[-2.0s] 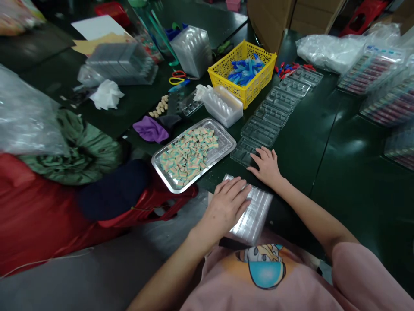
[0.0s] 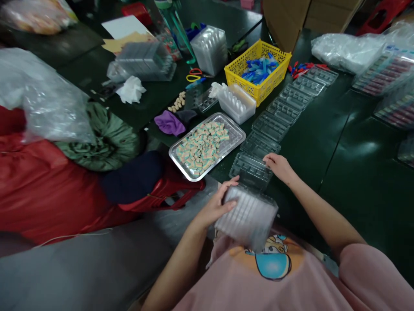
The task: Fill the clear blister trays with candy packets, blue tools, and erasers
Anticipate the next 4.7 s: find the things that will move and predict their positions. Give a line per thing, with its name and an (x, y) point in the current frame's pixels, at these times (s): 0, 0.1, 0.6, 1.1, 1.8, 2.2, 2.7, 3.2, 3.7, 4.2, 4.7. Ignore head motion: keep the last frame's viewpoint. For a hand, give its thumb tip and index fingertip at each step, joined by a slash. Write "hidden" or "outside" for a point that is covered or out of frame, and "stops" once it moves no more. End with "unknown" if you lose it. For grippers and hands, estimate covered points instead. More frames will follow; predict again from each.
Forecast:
stack of clear blister trays: (248, 217) (250, 222) (261, 236) (293, 228) (310, 215) (311, 214) (314, 180) (327, 141) (331, 139) stops
clear blister tray: (251, 170) (248, 171) (240, 176) (243, 160) stops
clear blister tray: hidden hidden hidden hidden hidden (335, 164) (344, 120) (355, 86) (384, 70) stops
clear blister tray: hidden hidden hidden hidden hidden hidden hidden hidden hidden (349, 113) (339, 102)
left hand: (236, 202)/(239, 183) (236, 205)/(240, 189) (252, 220)/(253, 198) (302, 201)/(301, 188) (310, 206)/(319, 195) (311, 199)/(318, 190) (319, 202)/(330, 175) (330, 157)/(341, 135) (333, 156)/(343, 135) stops
right hand: (266, 160)/(264, 163) (267, 159)/(262, 159) (252, 192)/(248, 181) (312, 203)/(307, 204) (321, 191)/(320, 194) (339, 151)/(335, 150) (330, 135)/(324, 132) (345, 99)/(341, 95) (347, 127)/(343, 131) (342, 122)/(344, 124) (336, 109)/(338, 101)

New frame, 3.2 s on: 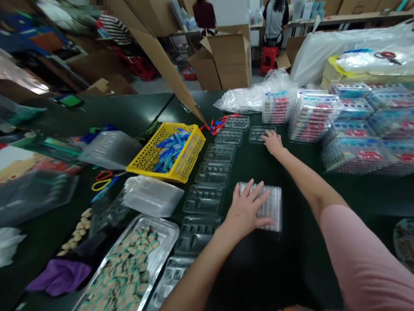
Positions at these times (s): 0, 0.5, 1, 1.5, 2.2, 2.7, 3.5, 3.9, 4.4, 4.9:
stack of clear blister trays: (260, 206) (261, 204) (262, 205) (263, 208) (261, 207) (258, 226) (259, 247) stops
clear blister tray: hidden hidden (260, 178) (256, 154) (261, 149) (261, 149) (261, 149) (254, 147) stops
clear blister tray: hidden hidden hidden hidden hidden hidden (252, 179) (252, 179) (251, 180) (253, 167)
left hand: (271, 224)/(269, 193) (273, 223)/(270, 193) (273, 224)/(270, 193) (274, 224)/(270, 194) (273, 224)/(269, 194) (271, 247)/(267, 213) (274, 272)/(267, 229) (274, 275)/(267, 229) (273, 270)/(268, 229) (272, 276)/(267, 236)
right hand: (265, 142)/(261, 138) (267, 187)/(269, 188) (266, 175)/(269, 176) (260, 156)/(259, 147) (266, 188)/(268, 190) (266, 206)/(267, 207) (277, 141)/(282, 135) (264, 132)/(270, 125) (262, 200)/(257, 184) (256, 198)/(251, 194)

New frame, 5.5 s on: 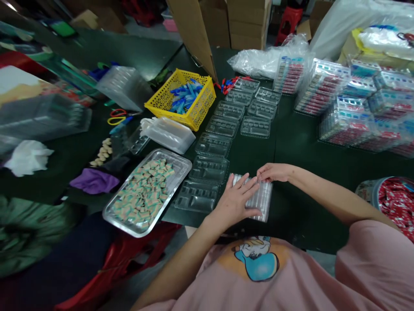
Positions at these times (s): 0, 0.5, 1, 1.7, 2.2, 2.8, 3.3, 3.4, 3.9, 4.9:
stack of clear blister trays: (251, 198) (251, 200) (252, 200) (246, 201) (249, 202) (251, 200) (254, 200) (255, 199) (260, 193) (259, 189)
clear blister tray: hidden hidden hidden hidden hidden hidden (285, 149) (289, 141) (294, 118) (295, 116)
left hand: (259, 214)/(260, 186) (260, 216)/(260, 188) (260, 216)/(259, 188) (222, 130)/(213, 126) (247, 184)/(253, 171) (258, 199)/(264, 189) (263, 195)/(269, 186) (264, 193)/(270, 184) (270, 186)/(275, 177) (270, 185)/(276, 178)
right hand: (258, 181)/(260, 183) (263, 138)/(261, 140) (252, 167)/(248, 161) (272, 161)/(268, 155) (261, 186)/(262, 189) (265, 185)/(267, 187) (296, 141)/(296, 143) (296, 139)/(297, 136) (293, 129)/(285, 127) (289, 156)/(292, 158)

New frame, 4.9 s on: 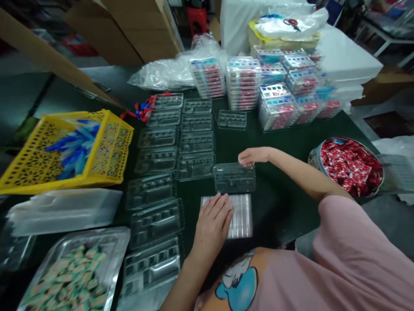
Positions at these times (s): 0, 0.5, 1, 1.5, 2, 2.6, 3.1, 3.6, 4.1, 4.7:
stack of clear blister trays: (227, 216) (230, 218) (231, 216) (231, 219) (232, 223) (238, 239) (238, 250) (238, 258) (242, 259) (247, 257)
clear blister tray: (235, 177) (239, 143) stops
left hand: (231, 212)/(233, 201) (232, 213)/(235, 201) (234, 215)/(235, 204) (233, 219)/(236, 208) (233, 219)/(236, 209) (239, 238)/(241, 227) (241, 249)/(244, 236) (241, 260)/(244, 245) (247, 263)/(252, 249) (251, 262)/(258, 247)
right hand: (242, 166)/(245, 166) (246, 137)/(245, 133) (236, 199)/(238, 201) (234, 198)/(239, 198) (249, 151)/(249, 152) (244, 221)/(248, 221) (252, 175)/(252, 178) (245, 244)/(247, 242) (253, 248)/(256, 241) (258, 246)/(260, 240)

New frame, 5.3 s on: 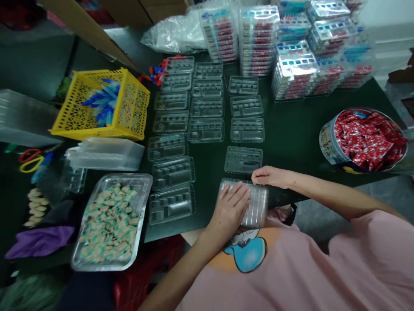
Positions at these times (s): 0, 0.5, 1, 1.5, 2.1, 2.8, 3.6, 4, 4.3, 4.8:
stack of clear blister trays: (243, 205) (244, 203) (244, 200) (245, 206) (246, 215) (244, 215) (245, 219) (245, 215) (245, 221) (246, 219)
clear blister tray: hidden (290, 133) (288, 123) (287, 114) stops
clear blister tray: hidden hidden hidden hidden hidden (295, 152) (291, 138) stops
clear blister tray: hidden hidden hidden hidden hidden hidden hidden hidden (258, 168) (293, 168)
left hand: (247, 202)/(254, 192) (247, 199)/(254, 191) (246, 198)/(253, 188) (257, 222)/(255, 198) (257, 229)/(255, 207) stops
right hand: (253, 184)/(257, 186) (298, 116)/(302, 122) (278, 128)/(281, 120) (259, 182)/(258, 183) (253, 194)/(258, 193) (303, 138)/(305, 141) (257, 198)/(257, 198) (253, 194)/(257, 195) (277, 169)/(280, 172) (299, 154)/(298, 155)

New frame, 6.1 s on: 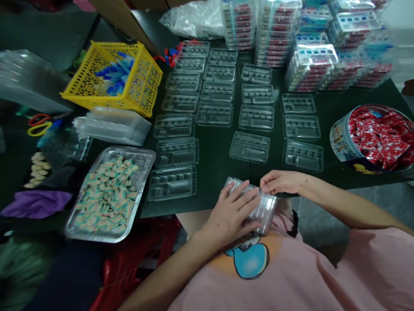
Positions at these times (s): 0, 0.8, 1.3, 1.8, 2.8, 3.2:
stack of clear blister trays: (250, 207) (241, 215) (239, 214) (238, 212) (238, 211) (241, 216)
clear blister tray: hidden (235, 159) (216, 150) (216, 163) (213, 141) (213, 141)
left hand: (260, 225)/(261, 200) (254, 233)/(251, 208) (252, 232)/(249, 206) (250, 230)/(247, 204) (250, 226)/(248, 203) (253, 245)/(250, 210)
right hand: (261, 192)/(264, 193) (247, 154)/(253, 158) (229, 139)/(228, 134) (219, 166)/(215, 145) (244, 197)/(248, 199) (241, 158)/(240, 163)

